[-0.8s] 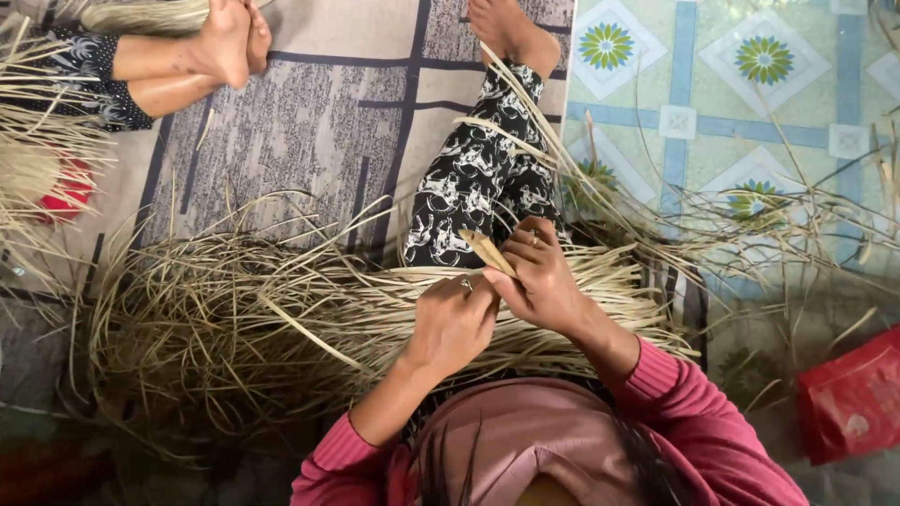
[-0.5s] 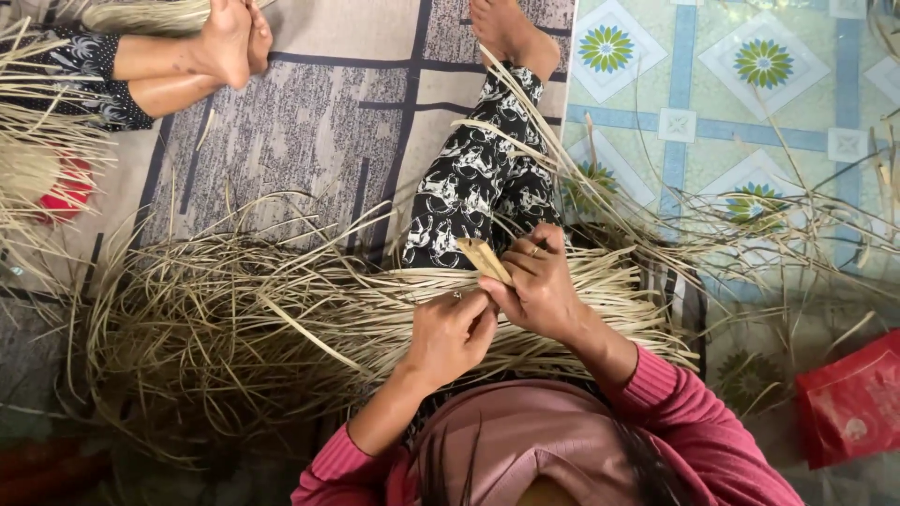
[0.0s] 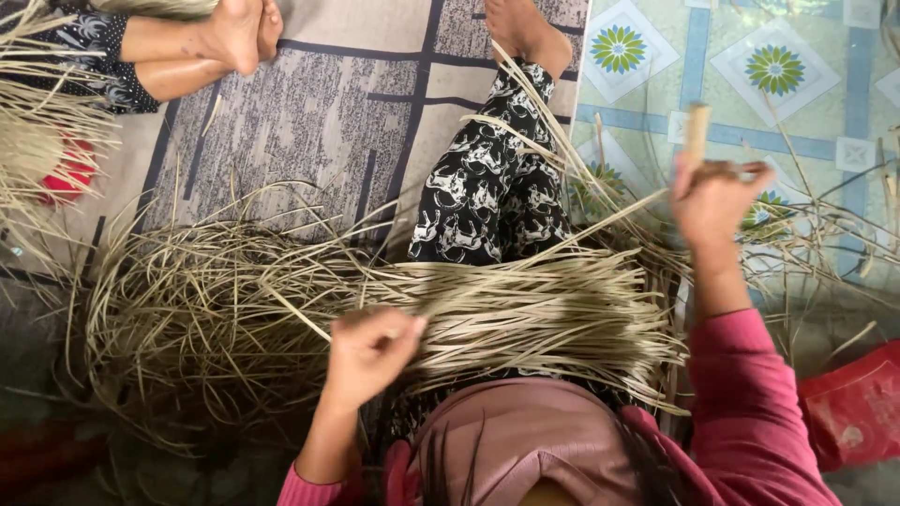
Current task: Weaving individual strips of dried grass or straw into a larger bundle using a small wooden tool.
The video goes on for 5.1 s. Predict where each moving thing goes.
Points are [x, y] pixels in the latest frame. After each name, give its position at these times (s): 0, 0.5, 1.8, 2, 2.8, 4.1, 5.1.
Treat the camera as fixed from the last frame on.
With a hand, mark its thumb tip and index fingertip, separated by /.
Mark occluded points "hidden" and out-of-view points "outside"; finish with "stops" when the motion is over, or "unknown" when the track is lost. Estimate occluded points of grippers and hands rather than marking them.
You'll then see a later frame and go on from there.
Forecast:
small wooden tool: [695, 138] [514, 302] [594, 206] [709, 184] [497, 235] [487, 265] [484, 252]
dried straw strip: hidden hidden [536, 261] [562, 251] hidden hidden hidden
left hand: [413, 321]/[407, 334] [489, 286]/[493, 289] [491, 281]/[486, 292] [469, 270]/[472, 279] [499, 274]/[500, 277] [489, 293]/[486, 298] [494, 301]/[492, 303]
right hand: [684, 151]/[686, 186] [477, 293]/[494, 271] [584, 236]/[602, 236] [674, 208]/[692, 236] [498, 255]/[509, 257] [497, 282]/[507, 277] [491, 271]/[503, 277]

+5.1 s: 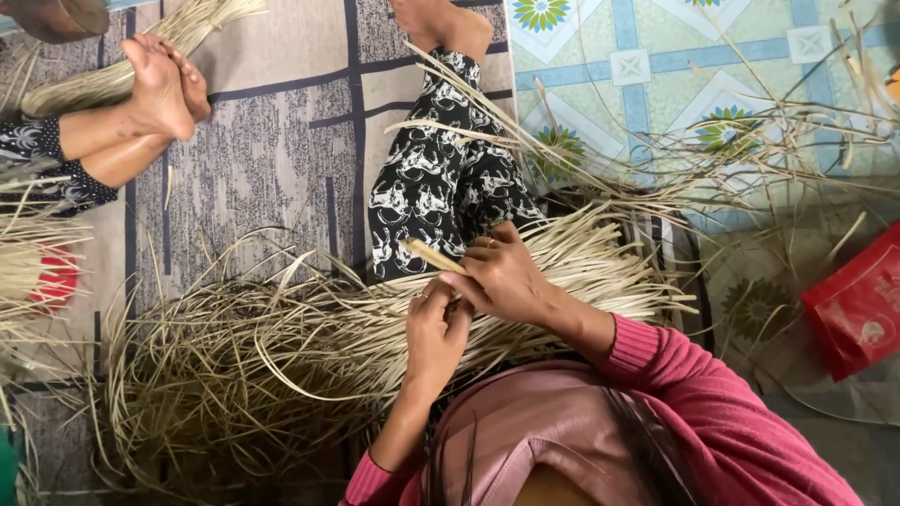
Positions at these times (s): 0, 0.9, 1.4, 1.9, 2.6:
small wooden tool: [436, 259] [750, 1] [457, 284] [584, 100] [496, 151]
dried straw strip: hidden [615, 174] [542, 208] [468, 242] hidden
left hand: [466, 300]/[465, 302] [428, 332]/[426, 343] [440, 266]/[448, 271] [410, 290]/[417, 287] [440, 209]/[447, 218]
right hand: [445, 276]/[464, 276] [741, 20]/[763, 48] [450, 294]/[463, 275] [637, 91]/[568, 89] [490, 171]/[499, 186]

